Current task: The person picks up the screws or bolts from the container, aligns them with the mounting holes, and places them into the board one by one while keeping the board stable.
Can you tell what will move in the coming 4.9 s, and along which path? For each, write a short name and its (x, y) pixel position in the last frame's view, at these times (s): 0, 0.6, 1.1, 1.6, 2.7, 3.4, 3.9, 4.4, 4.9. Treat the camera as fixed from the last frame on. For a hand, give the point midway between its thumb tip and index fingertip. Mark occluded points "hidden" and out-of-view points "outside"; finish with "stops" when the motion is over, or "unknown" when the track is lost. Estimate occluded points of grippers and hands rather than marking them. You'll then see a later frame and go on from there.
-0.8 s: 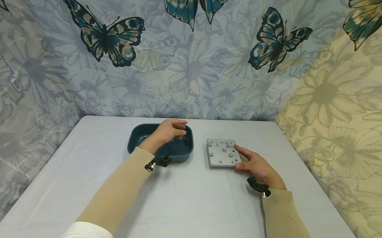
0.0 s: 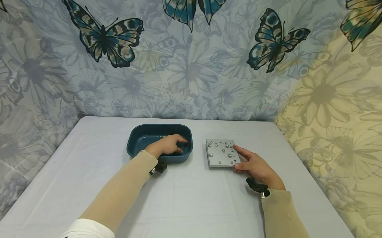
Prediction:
small dark screw: hidden (181, 145) (182, 143) (177, 136) (201, 138) (219, 139) (219, 140) stops
left hand: (190, 147) (189, 150) (189, 145) (184, 135) (208, 134) (225, 137) (227, 138) stops

